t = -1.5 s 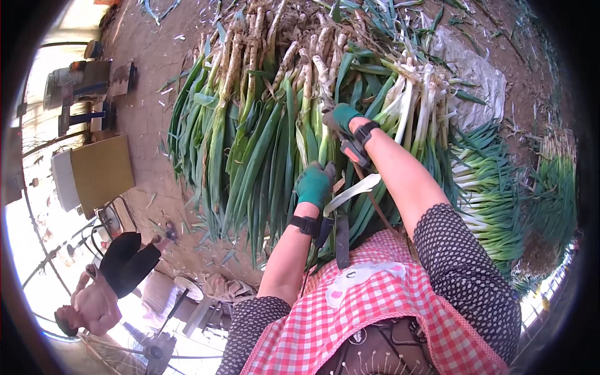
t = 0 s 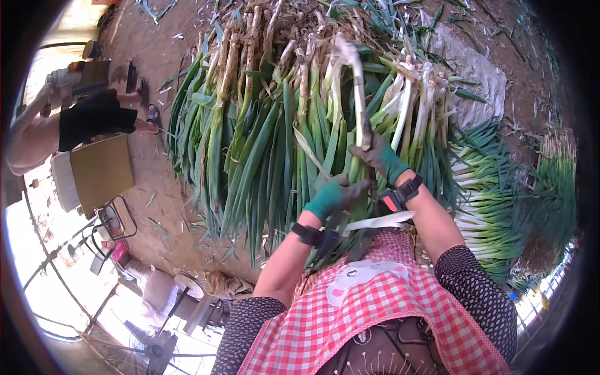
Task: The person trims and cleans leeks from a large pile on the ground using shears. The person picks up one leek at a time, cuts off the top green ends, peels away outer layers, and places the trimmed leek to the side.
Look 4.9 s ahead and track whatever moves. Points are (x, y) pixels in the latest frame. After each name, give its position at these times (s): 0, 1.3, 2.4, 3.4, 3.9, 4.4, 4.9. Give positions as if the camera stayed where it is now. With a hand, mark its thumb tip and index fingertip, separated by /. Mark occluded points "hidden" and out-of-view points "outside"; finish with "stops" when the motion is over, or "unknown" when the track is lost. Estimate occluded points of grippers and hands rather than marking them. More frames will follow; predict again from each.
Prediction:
metal trimming tool: (367, 139) (338, 149) (329, 169) (318, 129) (303, 100) (384, 123) (365, 138)
leek: (359, 145) (349, 109) stops
leek: (302, 122) (313, 128) (307, 135) (301, 139) (299, 145) (374, 137) (379, 127)
left hand: (349, 181)/(344, 174) (310, 163)/(290, 146) (298, 139)/(306, 144) (300, 160)/(296, 149) (298, 150)/(306, 154) (342, 165)/(339, 155) (328, 138)/(318, 129)
right hand: (346, 149)/(353, 142) (335, 173)/(340, 171) (329, 178)/(334, 175) (319, 147)/(325, 144) (304, 115)/(309, 115) (371, 136)/(379, 125) (362, 156)/(364, 148)

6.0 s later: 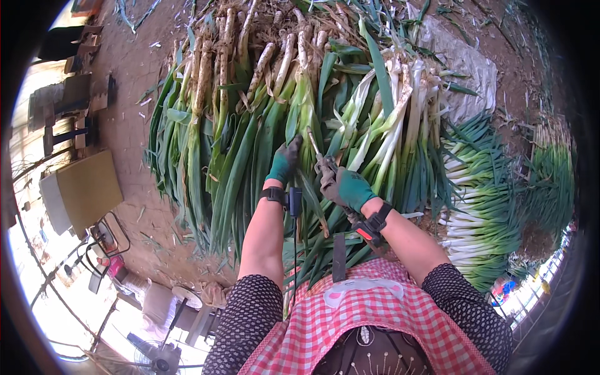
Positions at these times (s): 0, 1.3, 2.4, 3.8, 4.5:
metal trimming tool: (322, 164) (330, 172) (345, 174) (346, 144) (346, 98)
leek: (306, 129) (304, 155) (376, 108) stops
thick leek: (194, 136) (194, 136) (226, 152) (329, 150) (336, 153)
left hand: (296, 135)/(297, 139) (293, 173)/(299, 168) (227, 159)/(216, 151) (311, 158)/(310, 160) (312, 160)/(318, 167)
right hand: (323, 178)/(328, 174) (327, 191)/(328, 183) (336, 197)/(345, 195) (334, 161)/(339, 167) (333, 115)/(338, 122)

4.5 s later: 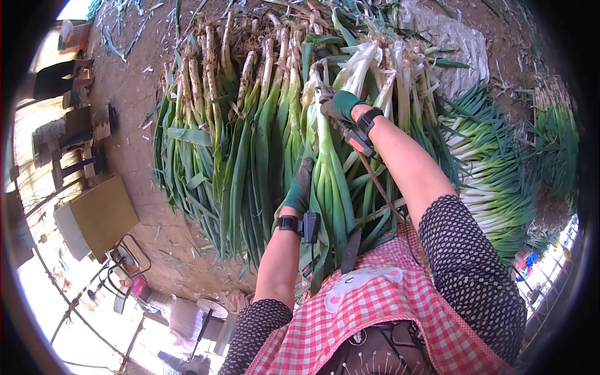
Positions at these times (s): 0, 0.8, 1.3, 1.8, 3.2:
metal trimming tool: (324, 92) (365, 142) (348, 142) (347, 170) (342, 96)
thick leek: (326, 145) (356, 134) (342, 138) (368, 159) (347, 143)
left hand: (302, 156)/(311, 162) (365, 175)/(363, 165) (377, 213)/(379, 197) (393, 234)/(392, 216) (307, 259)/(308, 254)
right hand: (314, 110)/(321, 116) (360, 146)/(362, 142) (337, 166)/(350, 157) (367, 208)/(369, 180) (344, 121)/(349, 113)

